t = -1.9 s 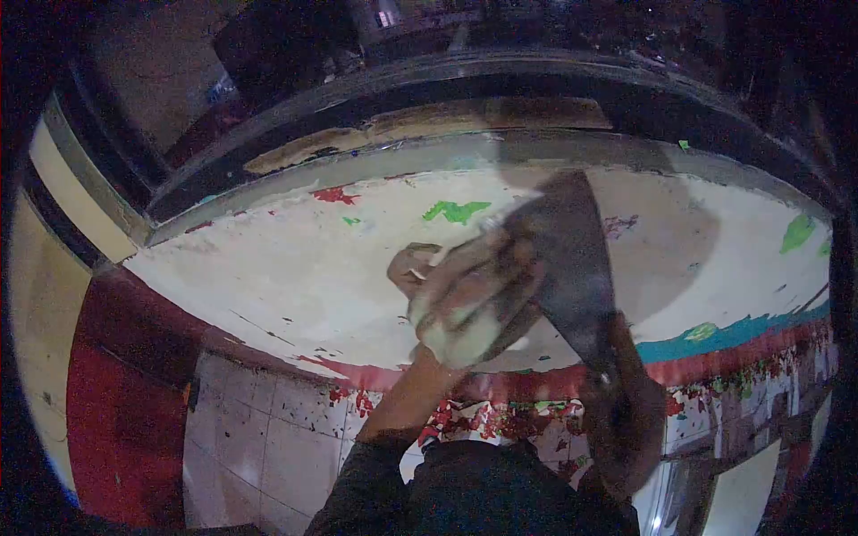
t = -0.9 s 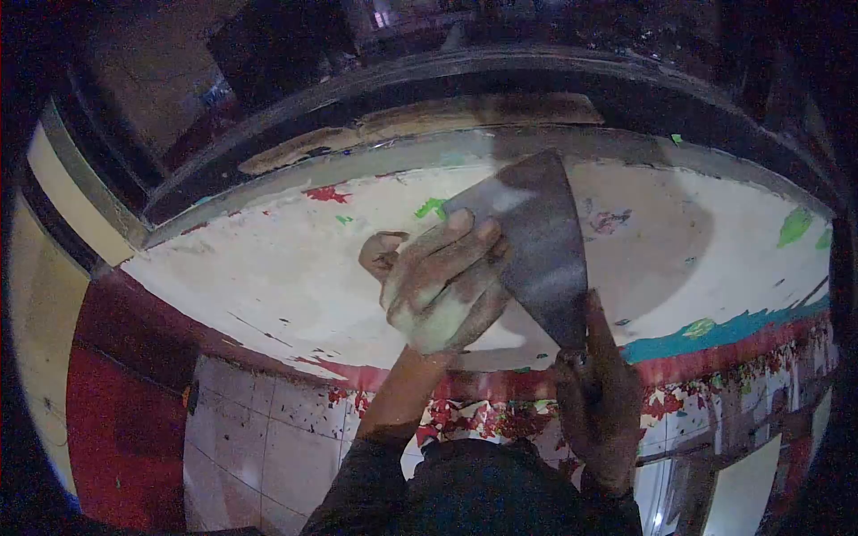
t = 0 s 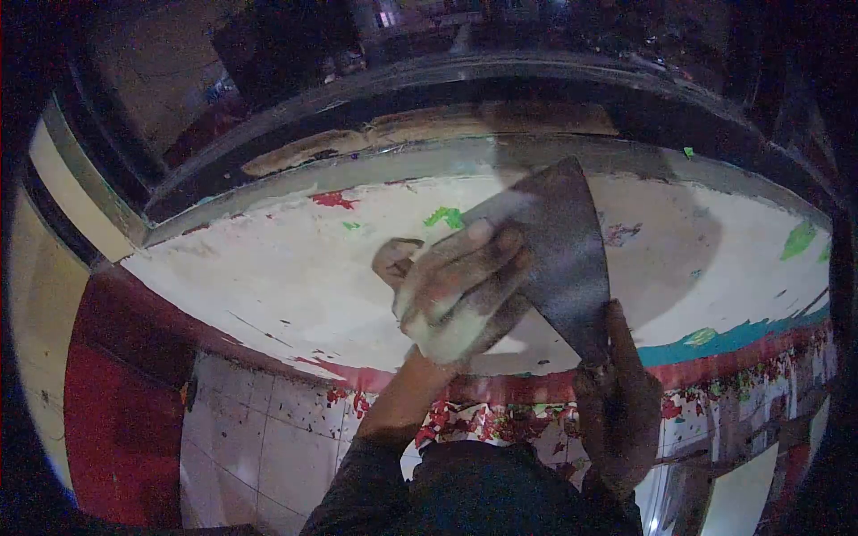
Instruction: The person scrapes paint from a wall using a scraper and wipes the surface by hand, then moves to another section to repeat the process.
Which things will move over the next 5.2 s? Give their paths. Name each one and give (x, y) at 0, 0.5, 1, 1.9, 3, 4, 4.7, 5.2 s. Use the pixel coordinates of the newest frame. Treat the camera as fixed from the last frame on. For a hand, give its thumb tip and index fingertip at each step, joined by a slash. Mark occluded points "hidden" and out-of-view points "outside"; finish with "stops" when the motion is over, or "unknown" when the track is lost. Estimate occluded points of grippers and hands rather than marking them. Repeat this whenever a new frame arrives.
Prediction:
metal paint scraper: (567, 264) (572, 283) (558, 279) (552, 286) (532, 304) (507, 309) (500, 312) (502, 292)
left hand: (510, 289)/(523, 260) (520, 309)/(530, 278) (510, 308)/(521, 279) (495, 304)/(511, 282) (473, 300)/(485, 269) (461, 288)/(464, 287) (445, 296)/(461, 289) (457, 287)/(465, 282)
right hand: (586, 386)/(613, 318) (585, 393)/(609, 331) (577, 398)/(596, 336) (560, 395)/(595, 340) (517, 405)/(565, 349) (493, 404)/(531, 347) (482, 404)/(525, 350) (475, 398)/(522, 342)

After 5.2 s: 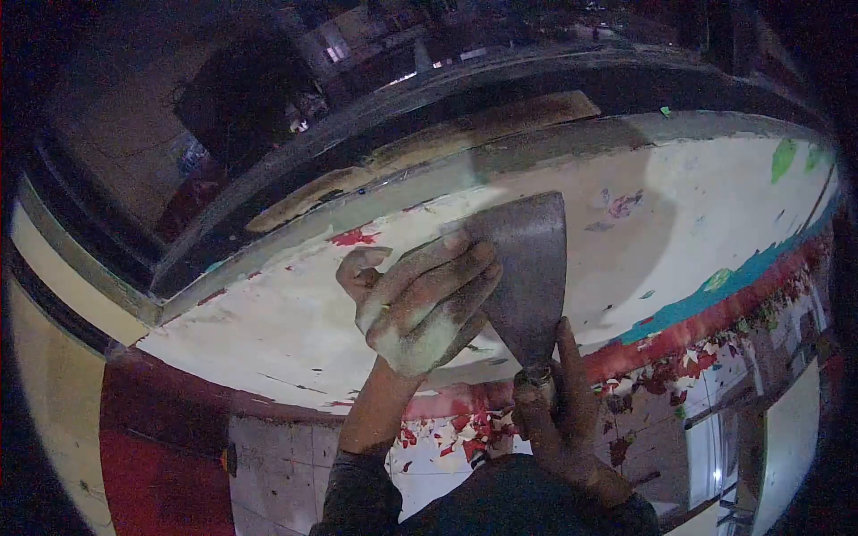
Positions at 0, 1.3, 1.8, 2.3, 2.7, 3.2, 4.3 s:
metal paint scraper: (528, 288) (540, 302) (539, 295) (527, 281) (538, 301) (556, 298) (566, 287)
left hand: (485, 294)/(493, 286) (474, 285)/(491, 273) (473, 287)/(489, 264) (457, 288)/(457, 248) (482, 302)/(482, 264) (501, 300)/(517, 277) (509, 288)/(526, 275)
right hand: (527, 395)/(558, 330) (521, 393)/(560, 330) (529, 391)/(558, 328) (522, 389)/(561, 316) (528, 392)/(557, 329) (538, 388)/(567, 330) (559, 382)/(590, 319)

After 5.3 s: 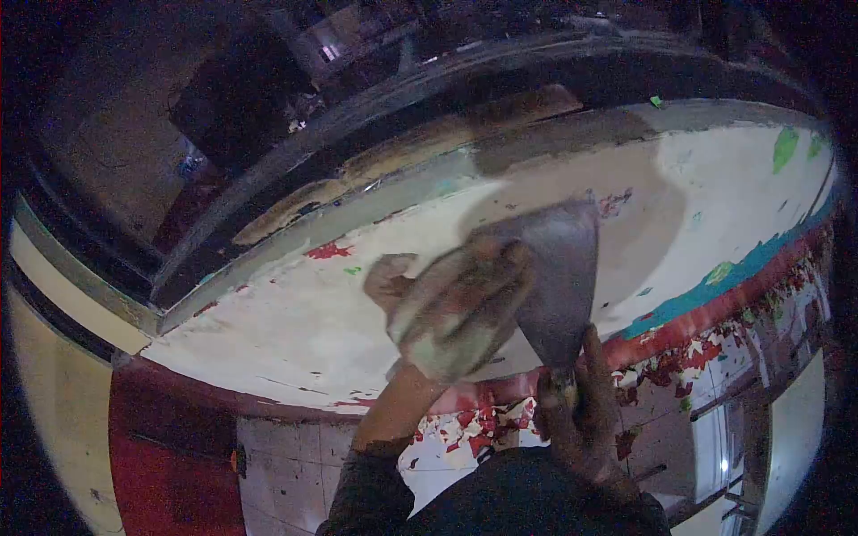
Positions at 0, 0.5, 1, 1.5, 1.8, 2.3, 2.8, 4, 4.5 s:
metal paint scraper: (560, 295) (560, 298) (542, 295) (517, 313) (507, 316) (466, 326) stops
left hand: (500, 299)/(516, 278) (502, 290)/(519, 273) (481, 300)/(483, 265) (462, 325)/(466, 298) (453, 324)/(445, 293) (419, 327)/(412, 291) (419, 329)/(420, 302) (417, 323)/(411, 302) (417, 323)/(412, 296)
right hand: (551, 390)/(577, 328) (547, 387)/(577, 325) (537, 390)/(564, 324) (519, 391)/(543, 332) (506, 395)/(536, 336) (464, 409)/(491, 345) (465, 412)/(497, 348) (455, 412)/(490, 348) (462, 408)/(499, 349)

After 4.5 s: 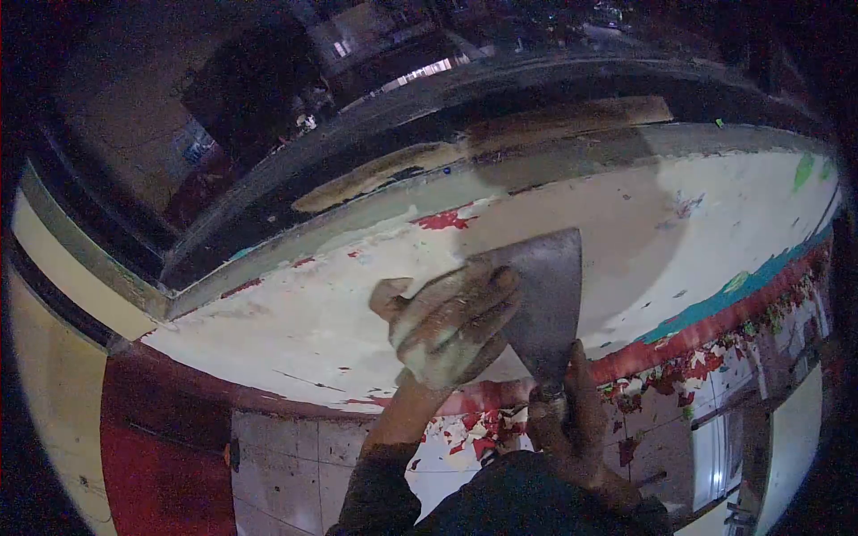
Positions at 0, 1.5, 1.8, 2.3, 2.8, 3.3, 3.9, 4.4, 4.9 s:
metal paint scraper: (546, 315) (545, 294) (537, 281) (537, 292) (527, 283) (529, 303) (549, 304) (550, 296) (538, 284)
left hand: (483, 314)/(487, 284) (492, 286)/(501, 264) (481, 281)/(498, 263) (480, 309)/(483, 272) (469, 306)/(456, 243) (466, 325)/(464, 265) (495, 317)/(511, 286) (491, 319)/(507, 273) (485, 299)/(491, 269)
right hand: (536, 401)/(569, 341) (539, 397)/(579, 323) (533, 391)/(567, 322) (529, 398)/(562, 329) (521, 395)/(566, 322) (515, 406)/(555, 334) (531, 401)/(574, 331) (528, 398)/(571, 325) (522, 395)/(565, 322)

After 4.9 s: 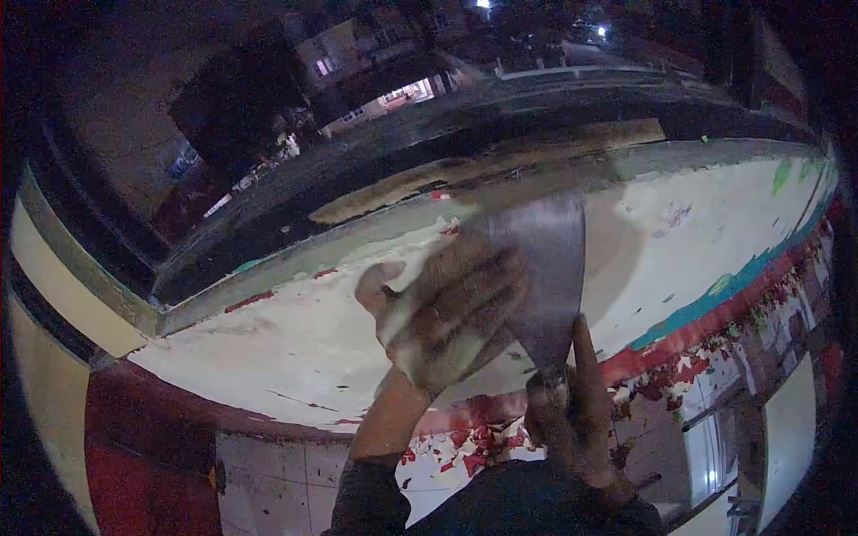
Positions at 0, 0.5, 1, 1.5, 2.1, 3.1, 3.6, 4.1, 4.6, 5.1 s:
metal paint scraper: (550, 292) (544, 297) (545, 298) (555, 297) (577, 298) (487, 321) (482, 318) (705, 319) (713, 317) (722, 304)
left hand: (504, 307)/(512, 278) (498, 334)/(500, 288) (492, 321)/(488, 284) (512, 320)/(519, 285) (525, 317)/(541, 283) (438, 344)/(437, 309) (435, 340)/(435, 310) (615, 272)/(629, 215) (594, 307)/(596, 261) (599, 317)/(620, 263)
right hand: (537, 398)/(571, 327) (531, 405)/(567, 331) (532, 403)/(570, 332) (545, 400)/(578, 332) (560, 393)/(593, 329) (479, 415)/(512, 352) (469, 413)/(510, 347) (657, 391)/(697, 360) (685, 379)/(705, 357) (693, 359)/(722, 337)

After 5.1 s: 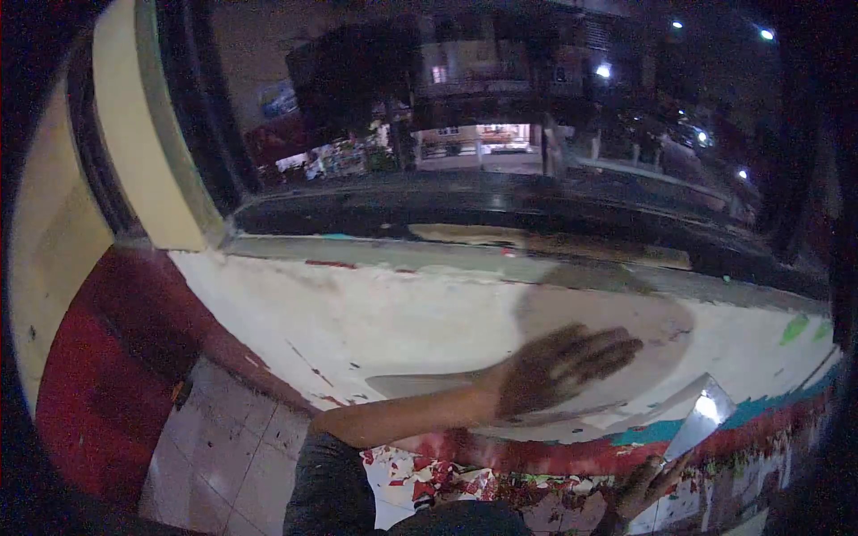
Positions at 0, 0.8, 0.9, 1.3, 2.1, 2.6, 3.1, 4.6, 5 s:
metal paint scraper: (697, 425) (601, 471) (589, 490) (558, 529) outside (359, 513) (371, 410) (389, 401) (390, 401)
left hand: (589, 390)/(620, 354) (463, 410)/(487, 395) (416, 380)/(431, 351) (259, 283)/(218, 260) (353, 513)/(352, 511) (328, 449)/(331, 442) (354, 412)/(358, 403) (369, 401)/(373, 393) (368, 401)/(373, 391)
right hand: (654, 462)/(686, 453) (535, 499)/(586, 495) (519, 513)/(573, 514) outside outside outside/(372, 530) (359, 440)/(383, 426) (379, 429)/(400, 415) (380, 430)/(402, 416)

